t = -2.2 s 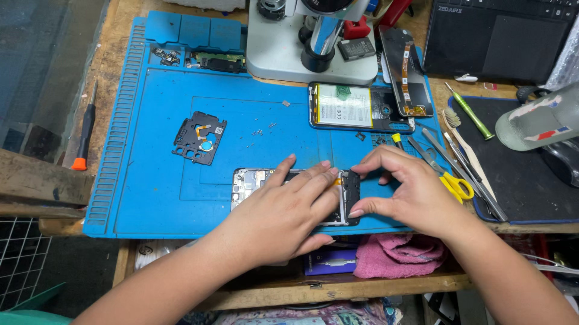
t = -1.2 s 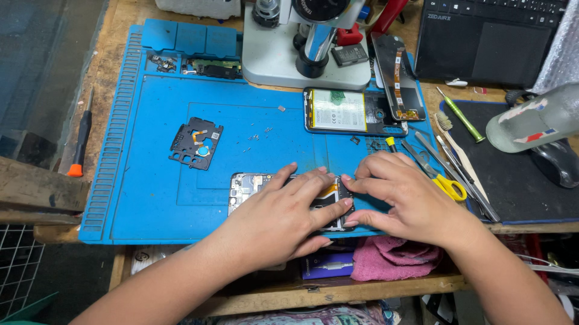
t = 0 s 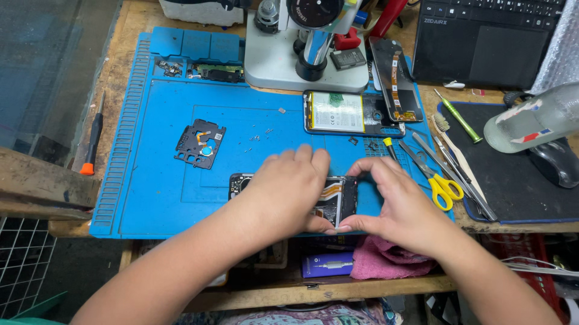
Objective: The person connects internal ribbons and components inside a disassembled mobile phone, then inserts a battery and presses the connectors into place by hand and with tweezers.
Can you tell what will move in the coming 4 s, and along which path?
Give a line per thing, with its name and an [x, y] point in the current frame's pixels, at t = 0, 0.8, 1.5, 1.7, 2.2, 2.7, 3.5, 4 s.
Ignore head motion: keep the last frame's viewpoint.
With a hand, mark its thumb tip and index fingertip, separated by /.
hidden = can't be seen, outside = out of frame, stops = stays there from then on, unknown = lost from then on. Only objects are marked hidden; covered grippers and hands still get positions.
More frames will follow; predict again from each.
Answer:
opened phone with orange ribbon cable: [293, 202] [299, 216] stops
left hand: [327, 232]/[314, 169] [355, 224]/[331, 219] [354, 223]/[332, 217] [356, 225]/[335, 217] [353, 223]/[336, 217] [352, 222]/[337, 220] [356, 217]/[342, 214] [350, 216]/[337, 221]
right hand: [343, 229]/[353, 175] [367, 218]/[359, 201] [371, 224]/[362, 204] [377, 224]/[369, 203] stops

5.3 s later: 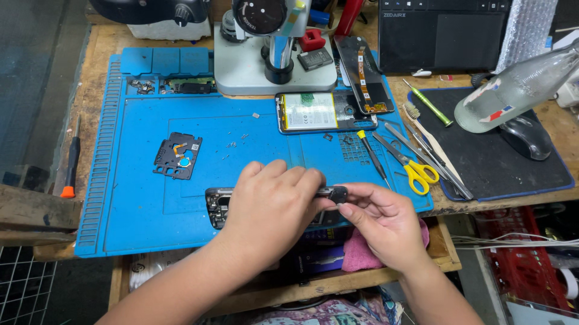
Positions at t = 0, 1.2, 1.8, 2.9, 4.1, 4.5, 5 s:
opened phone with orange ribbon cable: [277, 206] [269, 201] [266, 205] stops
black screwdriver with yellow cap: [374, 160] [374, 160] [360, 141] [345, 142] [261, 112] stops
left hand: [330, 206]/[312, 191] [304, 224]/[295, 167] [301, 230]/[290, 188] [305, 240]/[286, 211] [305, 247]/[286, 213] stops
right hand: [345, 209]/[338, 189] [318, 181]/[305, 167] [345, 164]/[339, 144] [340, 146]/[351, 117] [253, 125]/[260, 77] [253, 125]/[259, 81] [254, 127]/[260, 83]

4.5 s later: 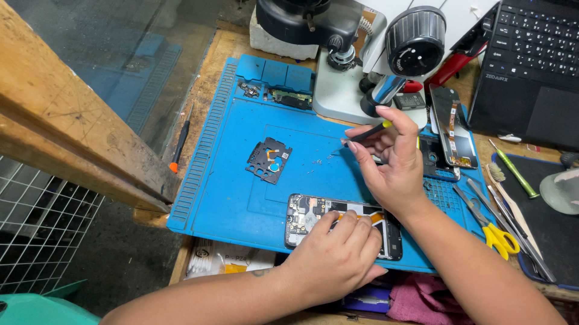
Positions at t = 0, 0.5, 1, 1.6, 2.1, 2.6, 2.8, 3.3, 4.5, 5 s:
left hand: [379, 274]/[366, 238] [380, 274]/[365, 239] [380, 274]/[366, 235] [382, 270]/[383, 227] [381, 273]/[382, 230] [381, 272]/[383, 228] [380, 273]/[382, 229] [381, 272]/[382, 226] [321, 170]/[318, 167] [318, 165]/[319, 164]
right hand: [353, 146]/[378, 109] [352, 148]/[378, 111] [357, 145]/[385, 108] [362, 144]/[393, 100] [357, 146]/[385, 106] [351, 153]/[375, 111] [351, 155]/[376, 111] [351, 154]/[373, 113] [348, 158]/[370, 116] [356, 151]/[383, 115]

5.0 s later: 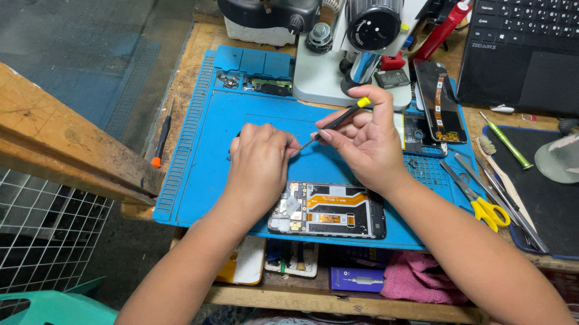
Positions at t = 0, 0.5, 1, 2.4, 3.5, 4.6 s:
black screwdriver with yellow cap: [335, 124] [366, 124] [362, 136] hidden [360, 128] [360, 138]
small dark square magnet: hidden hidden hidden hidden [323, 153] [331, 163]
left hand: [292, 151]/[294, 150] [295, 150]/[296, 149] [299, 150]/[297, 156] [301, 147]/[297, 142] [318, 169]/[316, 160] [322, 179]/[323, 170]
right hand: [327, 134]/[350, 94] [350, 137]/[394, 92] [345, 149]/[393, 113] unknown

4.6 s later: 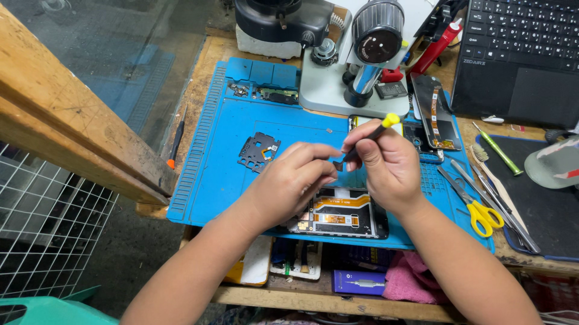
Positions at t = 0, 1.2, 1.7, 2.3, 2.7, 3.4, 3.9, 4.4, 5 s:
black screwdriver with yellow cap: [365, 144] [391, 149] [420, 145] [441, 184] [440, 186] [439, 193] [435, 202] [427, 189] [418, 181]
small dark square magnet: [337, 166] [341, 163] [365, 152] [402, 190] [398, 193] [397, 194] [395, 199] [393, 196] [395, 191]
left hand: [329, 181]/[329, 173] [320, 170]/[323, 167] [327, 180]/[324, 151] [328, 251]/[347, 201] [325, 248]/[346, 202] stops
right hand: [366, 145]/[352, 143] [383, 158]/[388, 143] [404, 154]/[417, 143] [436, 185]/[448, 178] [431, 187]/[443, 179] [426, 196]/[442, 187] [420, 204]/[435, 194] [414, 194]/[452, 148] [402, 181]/[428, 154]

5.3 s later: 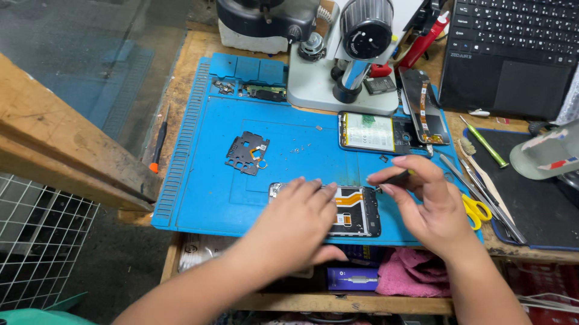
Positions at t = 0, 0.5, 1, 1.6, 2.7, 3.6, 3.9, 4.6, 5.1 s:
black screwdriver with yellow cap: [395, 180] [400, 173] [402, 176] [396, 179] [317, 118] [322, 126] [330, 130] [324, 141] [339, 128]
small dark square magnet: [378, 190] [379, 188] hidden hidden [300, 137] [299, 146] [310, 151] [304, 163] [313, 150]
left hand: [338, 258]/[328, 201] [356, 255]/[347, 207] [356, 248]/[349, 207] [348, 244]/[373, 212] [354, 245]/[369, 213] stops
right hand: [386, 187]/[398, 157] [387, 178]/[405, 149] [390, 180]/[411, 154] [384, 186]/[402, 163] [315, 129]/[325, 90] [316, 135]/[335, 93] [326, 139]/[338, 95] [321, 153]/[331, 109] [336, 138]/[357, 94]

